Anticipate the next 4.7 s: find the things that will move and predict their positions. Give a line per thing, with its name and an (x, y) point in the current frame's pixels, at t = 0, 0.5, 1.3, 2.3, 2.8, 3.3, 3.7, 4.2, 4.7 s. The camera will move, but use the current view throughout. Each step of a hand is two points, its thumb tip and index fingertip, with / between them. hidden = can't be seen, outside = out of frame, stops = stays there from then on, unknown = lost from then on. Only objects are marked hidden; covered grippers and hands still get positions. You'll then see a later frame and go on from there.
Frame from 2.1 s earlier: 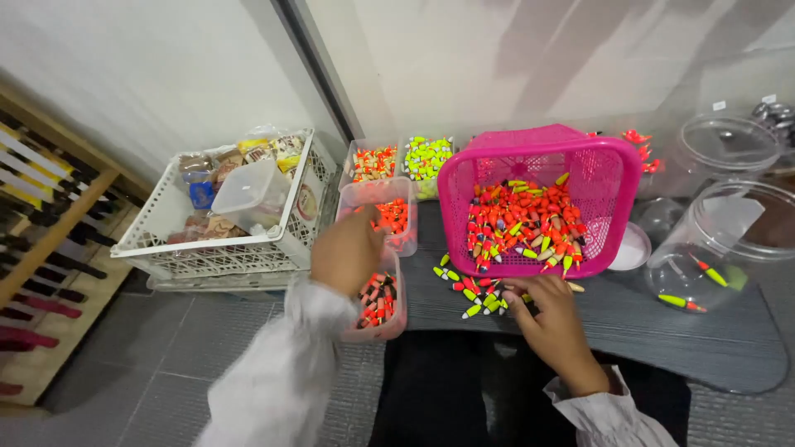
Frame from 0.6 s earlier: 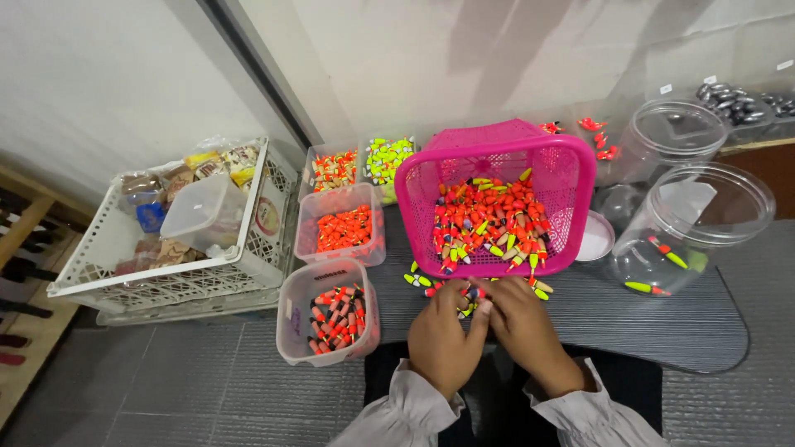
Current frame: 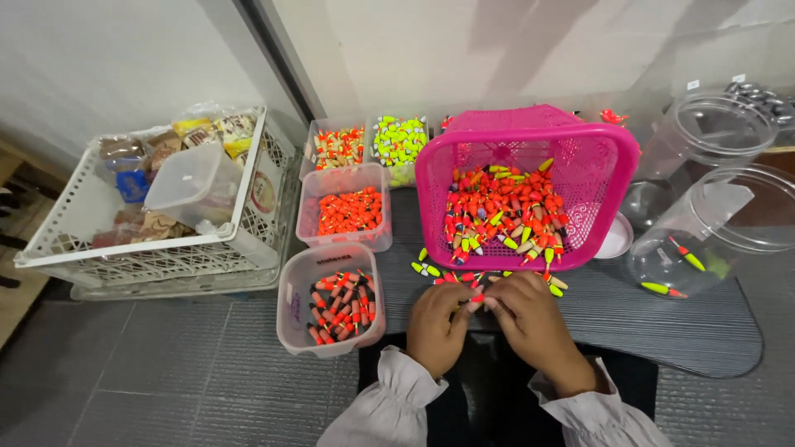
left hand: (474, 302)/(480, 296) (467, 295)/(471, 290) (434, 276)/(440, 260) (437, 281)/(447, 272) (434, 279)/(438, 288) (443, 288)/(440, 299) (450, 292)/(449, 299) (448, 288)/(444, 301) (447, 289)/(441, 301)
right hand: (488, 303)/(483, 300) (486, 299)/(485, 294) (528, 273)/(536, 258) (469, 217)/(482, 201) (465, 296)/(465, 282) (463, 297)/(467, 283) (461, 299)/(467, 282) (466, 299)/(471, 281) (470, 299)/(472, 284)

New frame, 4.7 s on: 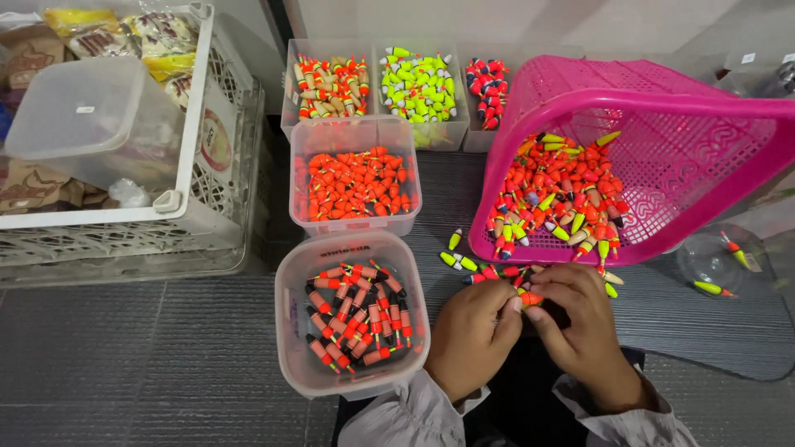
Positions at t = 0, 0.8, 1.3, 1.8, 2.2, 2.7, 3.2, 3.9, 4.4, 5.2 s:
red and navy fishing float: hidden hidden hidden (511, 285) (522, 299) (529, 300) (532, 302) (701, 104) hidden hidden
left hand: (516, 301)/(505, 317) (513, 307)/(511, 316) (510, 306)/(509, 308) (502, 294)/(500, 302) (506, 297)/(497, 315) (513, 301)/(502, 318) (517, 302)/(512, 316) (517, 300)/(518, 295) stops
right hand: (531, 308)/(534, 290) (470, 180)/(482, 141) (500, 213)/(505, 196) (522, 297)/(521, 279) (526, 307)/(528, 290) (534, 309)/(525, 292) (534, 310)/(531, 298) (704, 111)/(729, 122) (718, 35)/(726, 14) (524, 198)/(537, 191)

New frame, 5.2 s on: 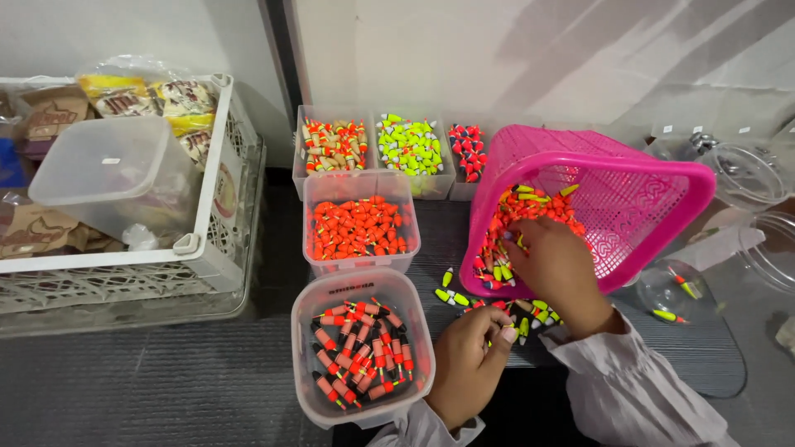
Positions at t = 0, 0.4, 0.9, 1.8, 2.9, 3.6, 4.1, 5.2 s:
red and navy fishing float: hidden (508, 318) (519, 335) (645, 286) hidden hidden hidden hidden
orange fishing float: hidden hidden hidden hidden (536, 310) (523, 332) (521, 331) hidden
left hand: (510, 330)/(511, 327) (502, 326)/(506, 335) (506, 334)/(502, 345) (517, 334)/(513, 342) (511, 324)/(504, 314) (515, 329)/(512, 341) (511, 330)/(504, 342) (470, 323)/(485, 342)
right hand: (506, 241)/(516, 235) (511, 331)/(508, 310) (529, 344)/(523, 327) (640, 297)/(659, 296) (534, 319)/(540, 301) (518, 341)/(517, 326) (520, 338)/(521, 329) (494, 274)/(499, 262)

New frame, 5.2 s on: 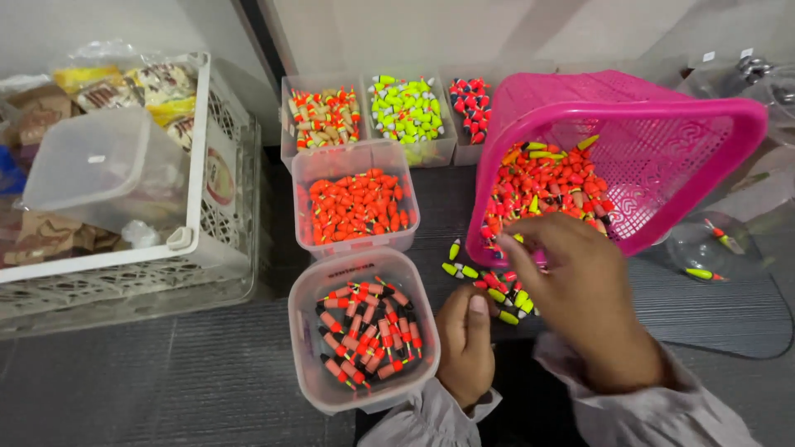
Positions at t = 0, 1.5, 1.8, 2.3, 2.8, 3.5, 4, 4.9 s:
red fishing float: hidden (518, 294) (517, 294) (719, 117) hidden hidden hidden hidden
red fishing float: hidden (490, 280) (490, 280) (490, 280) (490, 280) (490, 281) (511, 307) (530, 303)
left hand: (476, 298)/(494, 316) (502, 298)/(505, 289) (507, 296)/(507, 297) (505, 292)/(501, 272) (507, 294)/(503, 274) (472, 305)/(486, 326) (494, 306)/(490, 289) (530, 302)/(529, 300)
right hand: (500, 243)/(506, 230) (540, 297)/(530, 292) (541, 299)/(529, 296) (747, 130)/(736, 160) (773, 68)/(760, 77) (495, 292)/(508, 289) (516, 316)/(523, 305) (545, 311)/(535, 306)

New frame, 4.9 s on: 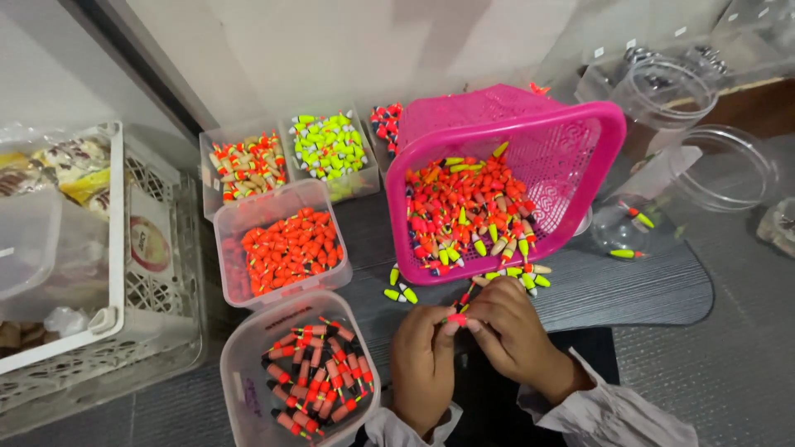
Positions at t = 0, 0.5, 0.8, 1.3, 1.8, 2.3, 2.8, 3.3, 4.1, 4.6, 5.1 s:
red fishing float: (457, 319) (466, 303) (506, 65) hidden hidden hidden hidden hidden hidden hidden hidden
red fishing float with white band: hidden hidden hidden hidden hidden (443, 316) (448, 312) (448, 315) (457, 308) (742, 277) (609, 103)
left hand: (451, 320)/(455, 316) (438, 321)/(441, 308) (430, 319)/(439, 307) (408, 331)/(429, 323) (414, 332)/(435, 329) (433, 320)/(436, 323) (431, 319)/(432, 310) (440, 316)/(441, 312) (446, 311)/(451, 301) (426, 310)/(428, 297) (427, 317)/(431, 311)
right hand: (470, 325)/(464, 320) (481, 315)/(482, 301) (527, 72)/(531, 77) (541, 200)/(541, 200) (444, 243)/(460, 247) (455, 328)/(454, 316) (461, 314)/(460, 309) (462, 315)/(460, 309) (469, 312)/(471, 307) (756, 287)/(751, 285) (650, 99)/(648, 104)

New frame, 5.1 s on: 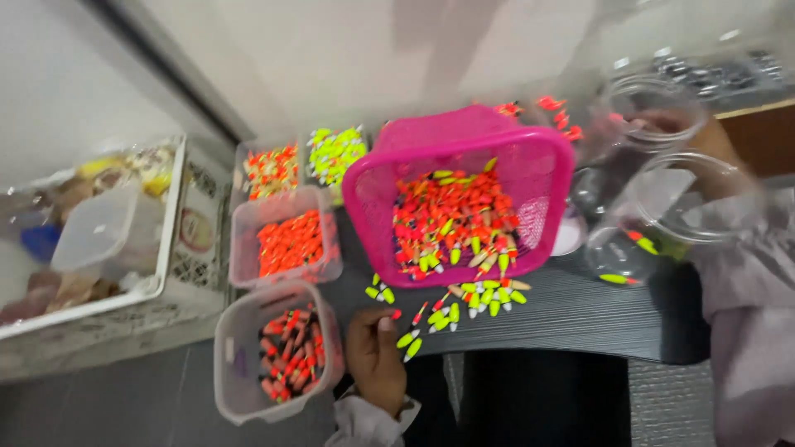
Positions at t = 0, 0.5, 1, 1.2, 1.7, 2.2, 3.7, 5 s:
left hand: (381, 320)/(390, 316) (392, 299)/(364, 268) (438, 324)/(382, 295) (443, 322)/(391, 297) (419, 306)/(379, 291) (428, 334)/(416, 325) (439, 329)/(438, 330) (384, 323)/(390, 316)
right hand: (662, 117)/(661, 122) (679, 216)/(678, 217) (511, 331)/(508, 318) (453, 319)/(442, 304) (443, 310)/(446, 298) (449, 333)/(447, 325) (454, 333)/(451, 327) (425, 308)/(426, 304)

